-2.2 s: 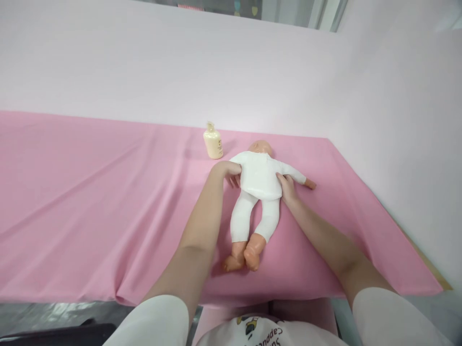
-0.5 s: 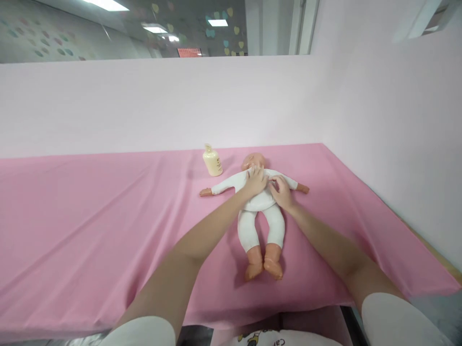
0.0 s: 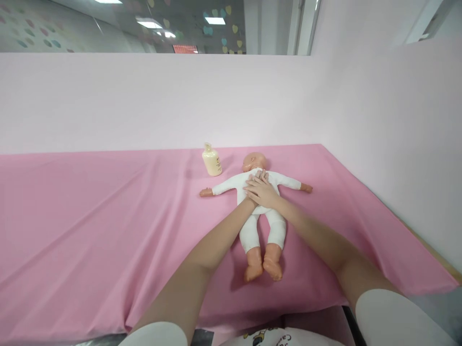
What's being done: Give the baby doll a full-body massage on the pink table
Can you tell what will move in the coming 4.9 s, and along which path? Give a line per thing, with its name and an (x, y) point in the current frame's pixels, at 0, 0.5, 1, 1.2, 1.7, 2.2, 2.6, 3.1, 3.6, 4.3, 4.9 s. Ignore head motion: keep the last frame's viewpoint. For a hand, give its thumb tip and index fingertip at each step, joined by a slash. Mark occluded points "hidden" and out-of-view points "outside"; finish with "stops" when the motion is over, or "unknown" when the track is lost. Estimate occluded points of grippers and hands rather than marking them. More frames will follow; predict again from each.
right hand: (245, 194)/(241, 190) (255, 178)/(247, 177) (254, 186)/(251, 175) (253, 192)/(252, 178) (245, 203)/(240, 197) (262, 181)/(264, 169) (255, 194)/(260, 183) (246, 201)/(244, 207) (258, 180)/(254, 182) (261, 179)/(264, 168) unknown

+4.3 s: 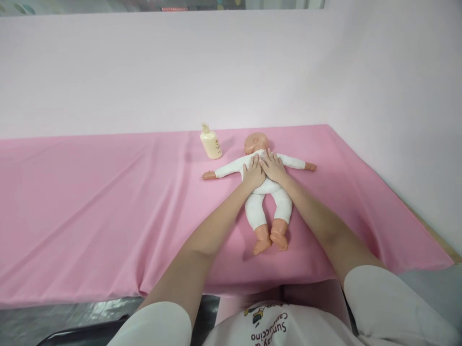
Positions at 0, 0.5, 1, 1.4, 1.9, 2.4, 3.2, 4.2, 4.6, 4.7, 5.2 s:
left hand: (265, 169)/(262, 156) (265, 169)/(271, 157) (263, 163)/(271, 163) (261, 166)/(263, 155) (260, 166)/(253, 153) (261, 169)/(259, 156) (262, 167)/(259, 155) (260, 165)/(255, 153) stops

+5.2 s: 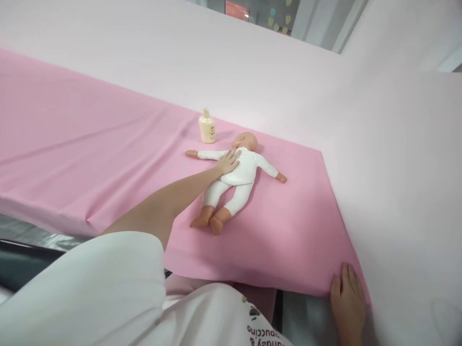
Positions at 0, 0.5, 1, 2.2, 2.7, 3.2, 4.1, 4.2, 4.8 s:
pink tablecloth: (163, 177) (158, 173) (157, 174) (145, 175) (163, 175) stops
left hand: (238, 162)/(240, 151) (232, 164)/(236, 156) (227, 168)/(231, 161) (227, 170)/(233, 164) (226, 177)/(227, 176) (229, 165)/(230, 168) (233, 168)/(233, 169) stops
right hand: (337, 279)/(347, 265) (347, 284)/(354, 272) (355, 301)/(351, 302) (333, 293)/(359, 291) (235, 182)/(241, 184) (240, 171)/(243, 173) (236, 174)/(240, 169) (236, 174)/(239, 171) (239, 171)/(240, 174)

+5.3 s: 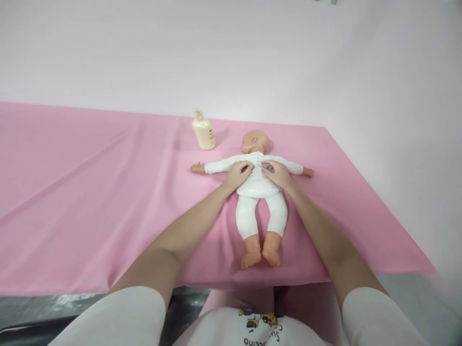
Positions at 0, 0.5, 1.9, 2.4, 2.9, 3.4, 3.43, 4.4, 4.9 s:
left hand: (251, 167)/(252, 170) (249, 166)/(251, 166) (259, 176)/(259, 173) (253, 169)/(255, 167) stops
right hand: (263, 169)/(260, 164) (264, 167)/(263, 165) (259, 172)/(263, 175) (263, 168)/(259, 169) (264, 168)/(260, 168) (264, 167)/(261, 168) (264, 167)/(261, 168) stops

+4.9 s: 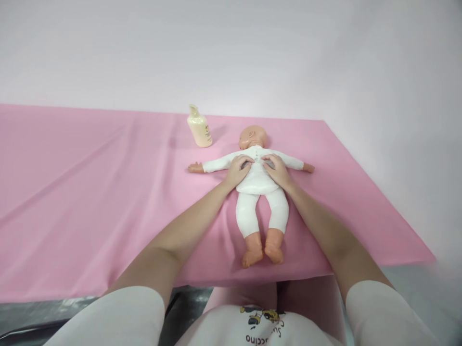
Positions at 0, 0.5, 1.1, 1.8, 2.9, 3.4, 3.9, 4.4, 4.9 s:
left hand: (250, 164)/(253, 164) (250, 164)/(254, 164) (249, 164)/(253, 161) (249, 163)/(253, 155) stops

